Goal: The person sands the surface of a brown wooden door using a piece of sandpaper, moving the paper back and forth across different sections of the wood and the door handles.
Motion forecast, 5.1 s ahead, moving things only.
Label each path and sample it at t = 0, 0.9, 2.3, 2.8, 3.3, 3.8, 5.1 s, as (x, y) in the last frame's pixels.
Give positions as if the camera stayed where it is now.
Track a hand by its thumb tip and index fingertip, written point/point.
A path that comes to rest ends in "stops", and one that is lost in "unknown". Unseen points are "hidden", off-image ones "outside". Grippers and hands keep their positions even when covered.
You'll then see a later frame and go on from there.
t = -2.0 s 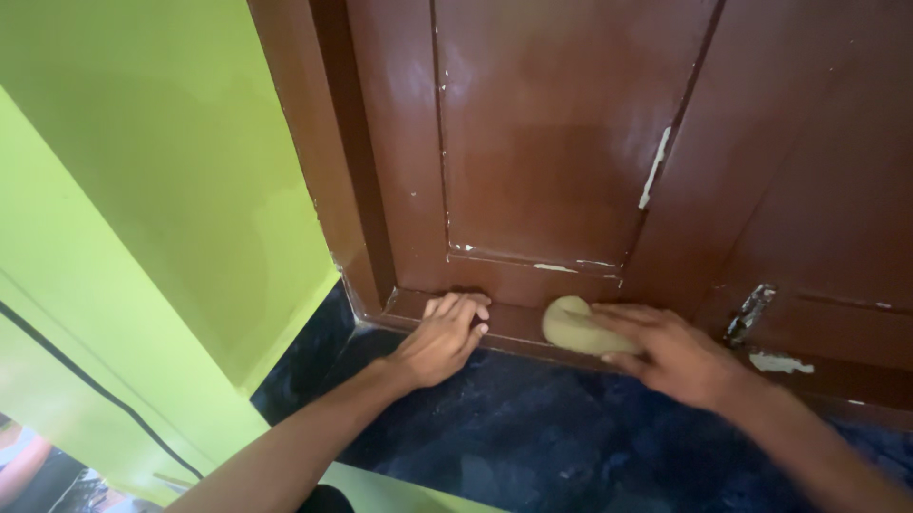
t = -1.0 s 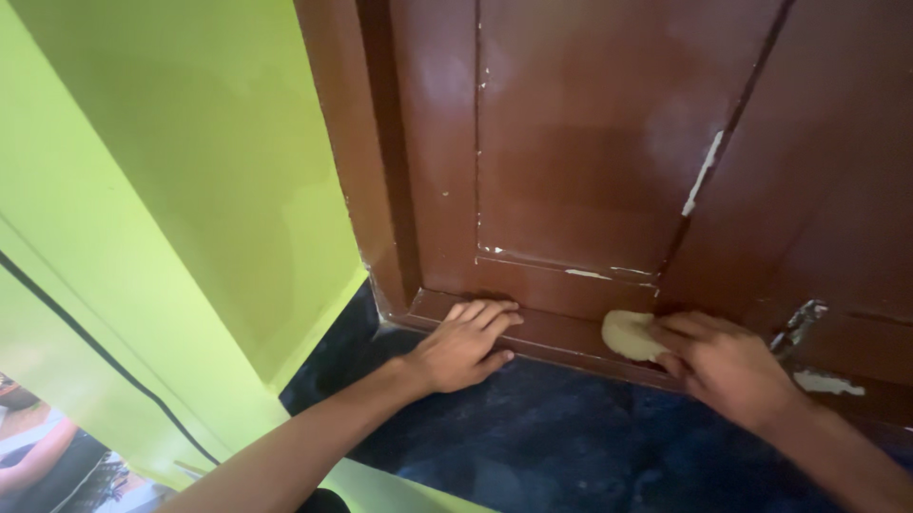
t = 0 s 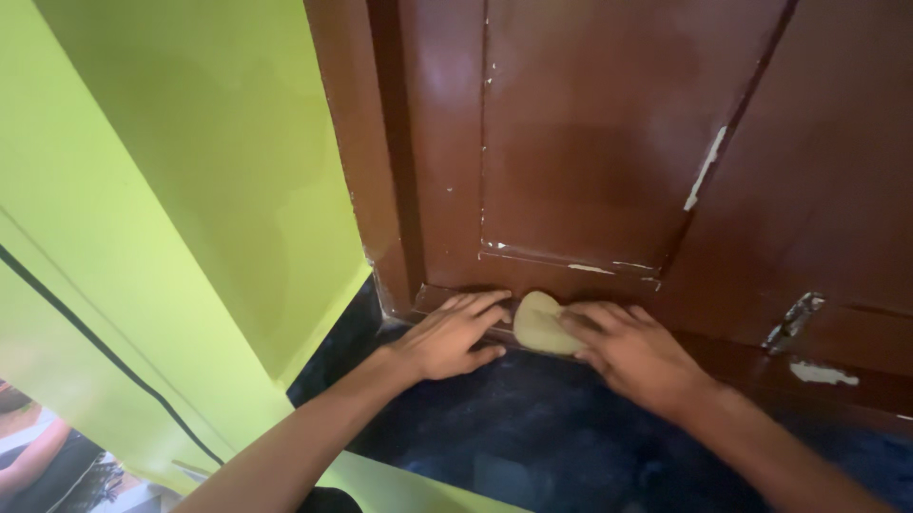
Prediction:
pale yellow sponge pad: (548, 325) (672, 346) (441, 293) (435, 298) (432, 287) stops
left hand: (498, 355)/(506, 320) (513, 351)/(510, 323) (417, 343)/(408, 318) (417, 343)/(400, 307) stops
right hand: (586, 356)/(560, 315) (703, 381)/(683, 333) (444, 318)/(446, 279) (447, 316)/(426, 293) (436, 299)/(438, 278) (435, 300)/(425, 280) (437, 308)/(425, 284)

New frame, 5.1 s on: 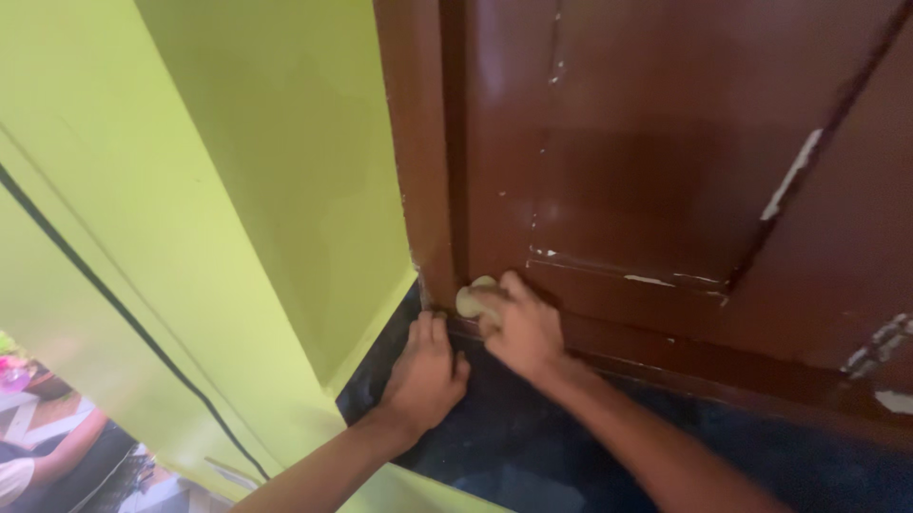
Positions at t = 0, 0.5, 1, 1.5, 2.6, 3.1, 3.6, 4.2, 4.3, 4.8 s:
pale yellow sponge pad: (479, 298) (508, 315) (543, 323) (541, 321) (540, 314) (567, 321) (554, 342) (577, 334) (578, 336) (601, 333)
left hand: (461, 358)/(441, 319) (600, 429)/(625, 423) (620, 448)/(652, 422) (612, 454)/(647, 400) (512, 396)/(494, 320) (509, 383)/(499, 315) (511, 379)/(508, 310) (513, 383)/(507, 310) (513, 382)/(507, 309) (514, 381)/(519, 314)
right hand: (484, 319)/(472, 293) (516, 340)/(500, 304) (557, 347)/(537, 313) (556, 351)/(536, 314) (552, 337)/(535, 301) (583, 352)/(555, 315) (586, 358)/(552, 325) (598, 364)/(586, 321) (599, 368)/(586, 328) (616, 363)/(610, 325)

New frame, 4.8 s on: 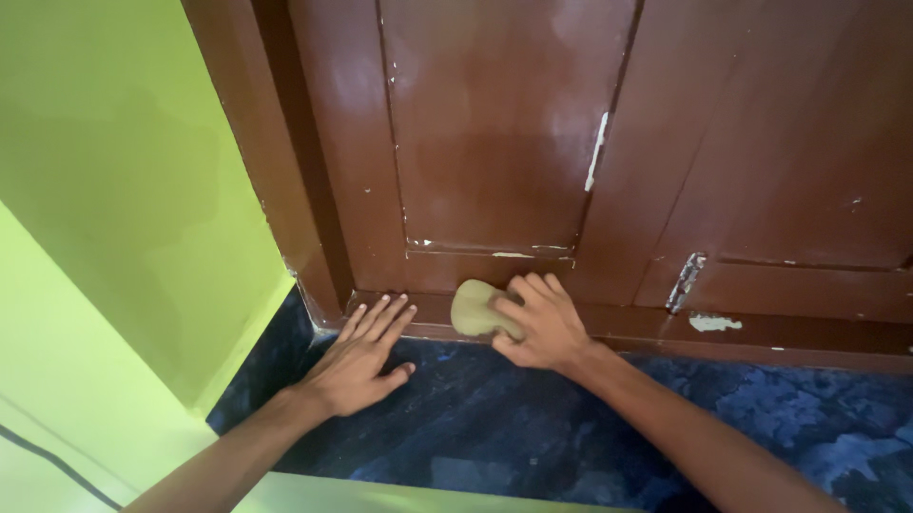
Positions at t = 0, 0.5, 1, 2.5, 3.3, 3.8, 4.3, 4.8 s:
pale yellow sponge pad: (484, 309) (487, 317) (481, 315) (459, 305) (541, 310) (596, 313) (498, 304) (435, 299)
right hand: (499, 334)/(490, 302) (506, 338)/(495, 308) (500, 334)/(488, 302) (480, 324)/(465, 295) (569, 335)/(549, 301) (621, 336)/(606, 301) (516, 323)/(506, 295) (449, 322)/(443, 299)

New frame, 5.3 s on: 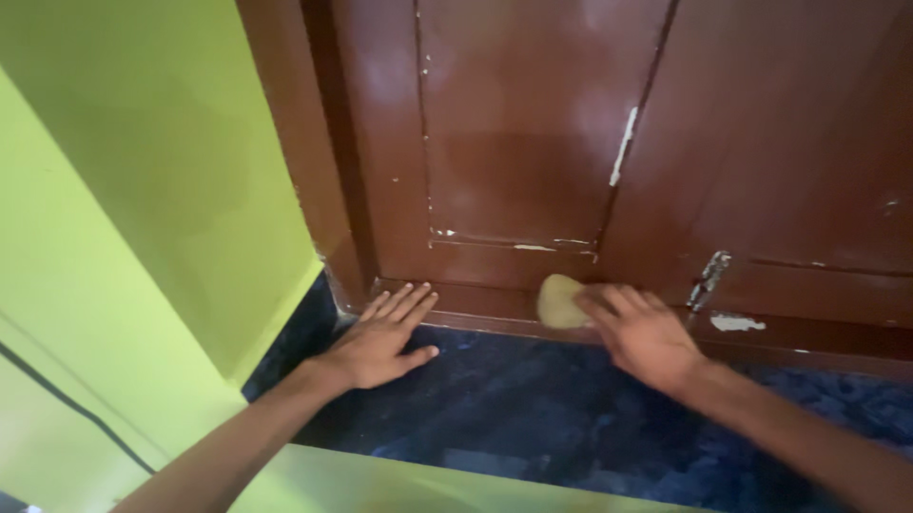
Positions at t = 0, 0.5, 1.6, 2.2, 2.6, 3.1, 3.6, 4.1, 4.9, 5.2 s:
pale yellow sponge pad: (568, 304) (586, 309) (631, 310) (599, 305) (492, 291) (451, 291) (611, 307) (574, 301) (488, 301) (571, 307)
right hand: (600, 332)/(576, 296) (613, 333)/(594, 300) (656, 343)/(639, 306) (618, 330)/(611, 299) (514, 316)/(502, 288) (472, 316)/(459, 284) (631, 334)/(614, 297) (588, 326)/(580, 292) (514, 327)/(494, 298) (601, 339)/(576, 300)

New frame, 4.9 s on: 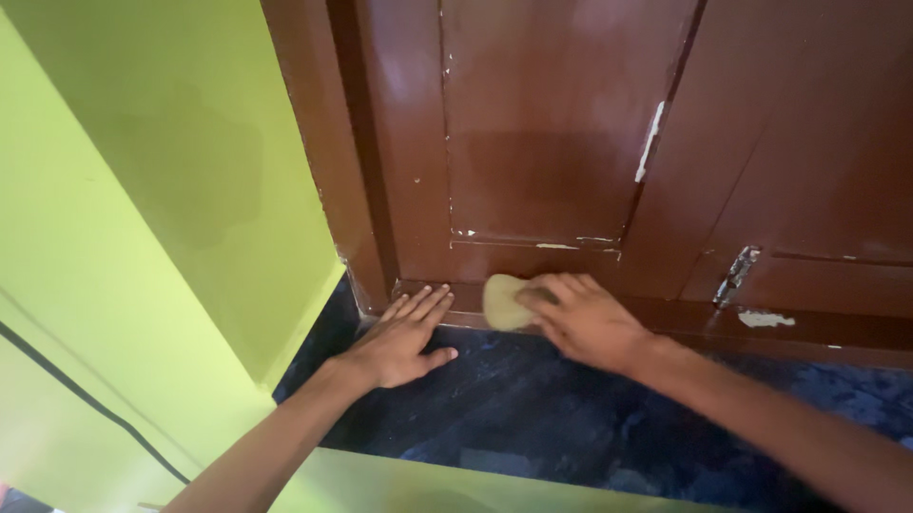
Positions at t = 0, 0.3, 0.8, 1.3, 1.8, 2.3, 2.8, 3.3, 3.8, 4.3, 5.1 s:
pale yellow sponge pad: (512, 302) (597, 307) (638, 308) (520, 297) (496, 295) (607, 308) (644, 312) (490, 294) (493, 292) (639, 305) (511, 290)
right hand: (540, 328)/(518, 298) (628, 339)/(602, 300) (663, 336)/(648, 300) (547, 321)/(528, 292) (519, 321)/(504, 291) (641, 341)/(613, 302) (668, 343)/(653, 306) (516, 316)/(501, 287) (523, 318)/(503, 289) (666, 335)/(644, 296) (529, 315)/(518, 287)

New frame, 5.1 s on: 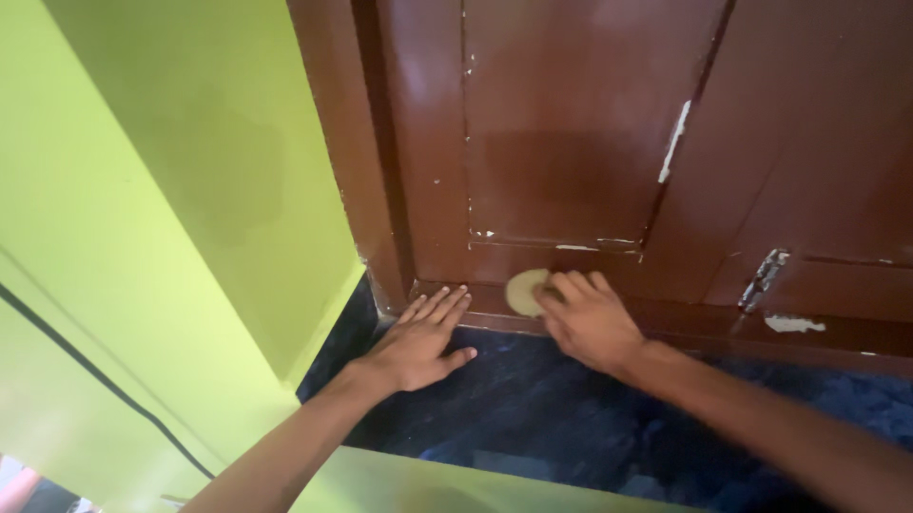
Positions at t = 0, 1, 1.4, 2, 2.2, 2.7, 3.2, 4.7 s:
pale yellow sponge pad: (532, 292) (680, 314) (672, 313) (540, 288) (520, 286) (521, 289) (546, 300) (506, 288)
right hand: (550, 318)/(539, 289) (711, 349)/(684, 310) (695, 341)/(683, 308) (548, 312)/(542, 292) (526, 310)/(523, 290) (525, 318)/(521, 288) (571, 340)/(547, 295) (513, 318)/(506, 284)

